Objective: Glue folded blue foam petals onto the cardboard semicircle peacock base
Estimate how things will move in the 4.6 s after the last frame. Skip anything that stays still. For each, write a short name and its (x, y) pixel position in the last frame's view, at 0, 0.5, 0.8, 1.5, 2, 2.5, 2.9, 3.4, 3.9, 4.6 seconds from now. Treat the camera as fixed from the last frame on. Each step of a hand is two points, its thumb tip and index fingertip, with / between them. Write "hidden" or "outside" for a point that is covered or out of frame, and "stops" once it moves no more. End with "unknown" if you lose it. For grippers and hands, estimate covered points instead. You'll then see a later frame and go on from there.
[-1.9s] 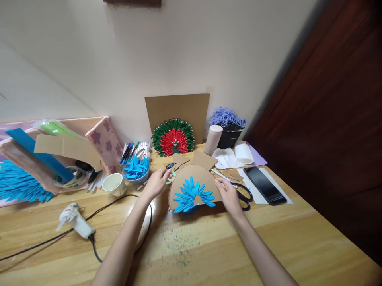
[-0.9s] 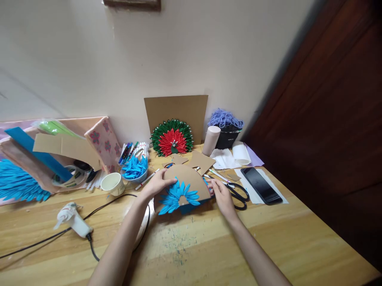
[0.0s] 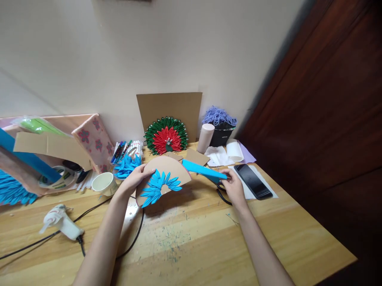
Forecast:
cardboard semicircle with blue petals: (162, 180) (177, 189) (162, 191) (171, 190) (170, 193) (188, 167) (194, 166) stops
blue foam sheet: (204, 171) (199, 167) (182, 176) (147, 159) (131, 156) (130, 157) (156, 169) (185, 188) (181, 194) (180, 197)
left hand: (157, 170)/(157, 167) (178, 173)/(176, 167) (188, 177)/(186, 178) (148, 158)/(150, 162) (134, 156)/(135, 157) (134, 156)/(136, 160) (157, 169)/(156, 170) (183, 189)/(179, 181) (148, 187)/(149, 185) (147, 184)/(146, 182)
right hand: (220, 177)/(220, 174) (210, 177)/(207, 176) (195, 186)/(194, 185) (190, 190)/(193, 182) (190, 193)/(192, 187) (203, 177)/(205, 179) (213, 174)/(220, 168) (188, 186)/(185, 184) (182, 195)/(183, 192) (190, 190)/(187, 189)

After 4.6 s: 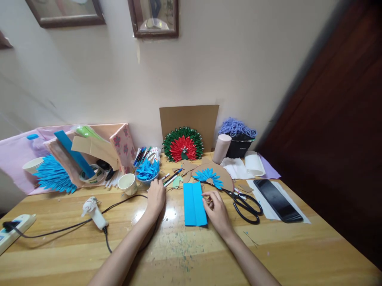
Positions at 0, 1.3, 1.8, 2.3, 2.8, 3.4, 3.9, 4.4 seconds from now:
slim white pen: hidden (229, 188) (225, 192) (225, 194) (213, 191) stops
right hand: (205, 199)/(202, 197) (236, 195)/(236, 197) (233, 198)/(233, 198) (234, 192)/(231, 193) (223, 195)/(220, 197) (155, 166)/(150, 164) (148, 156)/(144, 157) (144, 154)/(140, 157)

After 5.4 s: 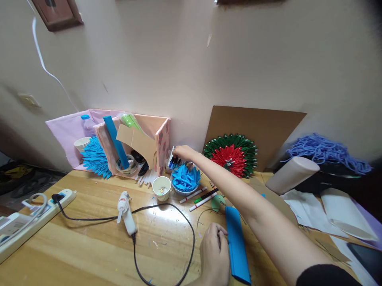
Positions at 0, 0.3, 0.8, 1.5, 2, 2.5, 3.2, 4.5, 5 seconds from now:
blue foam sheet: (237, 243) (237, 243) (237, 243) (237, 243) (237, 243) (237, 243) (237, 243) (244, 244) (250, 247)
white marker with blue tip: hidden hidden hidden (169, 158) (204, 148) (288, 274) (285, 276) (261, 278) (289, 284)
small white marker cap: hidden hidden hidden hidden (205, 145) (249, 247) (239, 251) (207, 216) (207, 216)
right hand: (178, 156)/(176, 158) (178, 156)/(175, 159) (180, 150)/(178, 152) (170, 159)/(170, 162) (204, 154)/(194, 151) (260, 261)/(249, 254) (253, 264)/(248, 258) (256, 271)/(259, 262) (265, 260)/(277, 262)

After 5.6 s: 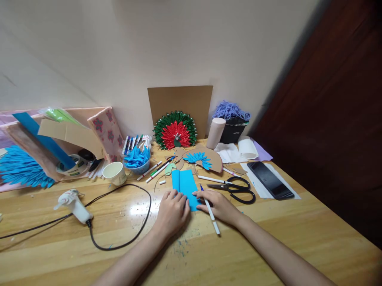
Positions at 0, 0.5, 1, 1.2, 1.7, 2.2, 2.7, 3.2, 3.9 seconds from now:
white marker with blue tip: (211, 212) (214, 211) (216, 197) (216, 203) (213, 201) (213, 202) (214, 204) (216, 200) (216, 200)
left hand: (188, 202)/(188, 203) (183, 201)/(193, 194) (185, 201)/(200, 195) (186, 200)/(199, 193) stops
right hand: (199, 208)/(195, 200) (202, 207)/(199, 200) (200, 198)/(197, 201) (201, 203)/(201, 202) (202, 200)/(201, 200) (201, 200)/(200, 201) (202, 205)/(202, 205) (202, 203)/(204, 204) (204, 199)/(207, 202)

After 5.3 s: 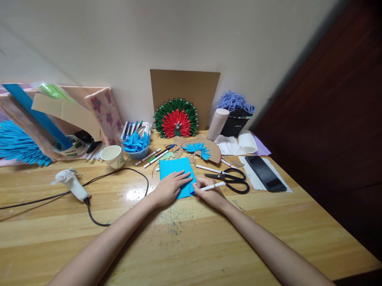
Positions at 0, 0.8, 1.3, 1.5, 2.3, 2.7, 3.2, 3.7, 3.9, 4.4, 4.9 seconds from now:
white marker with blue tip: (209, 188) (209, 186) (209, 186) (208, 185) (212, 182) (217, 186) (209, 193) (209, 190) (208, 190) (206, 187) (207, 194)
small white marker cap: (158, 169) (158, 169) (158, 169) (158, 169) (158, 169) (158, 169) (157, 170) (176, 177) (181, 180) (184, 185) (185, 188)
right hand: (193, 185)/(201, 192) (193, 185)/(200, 193) (194, 179)/(201, 186) (194, 179)/(201, 186) (199, 181)/(205, 187) (199, 179)/(203, 186) (193, 186)/(195, 192) (200, 185)/(197, 180) (200, 185)/(197, 183) (198, 186)/(195, 185) (196, 194)/(193, 192)

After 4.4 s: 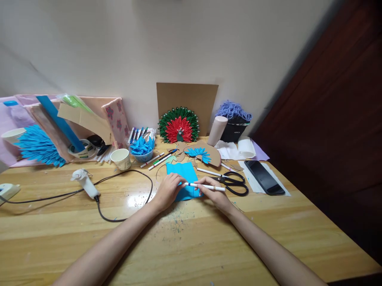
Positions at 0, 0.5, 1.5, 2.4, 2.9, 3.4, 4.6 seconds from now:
small white marker cap: (186, 184) (187, 187) (194, 192) hidden hidden hidden hidden
left hand: (186, 185)/(187, 184) (184, 187)/(187, 188) (196, 194)/(193, 197) (188, 186)/(189, 192) stops

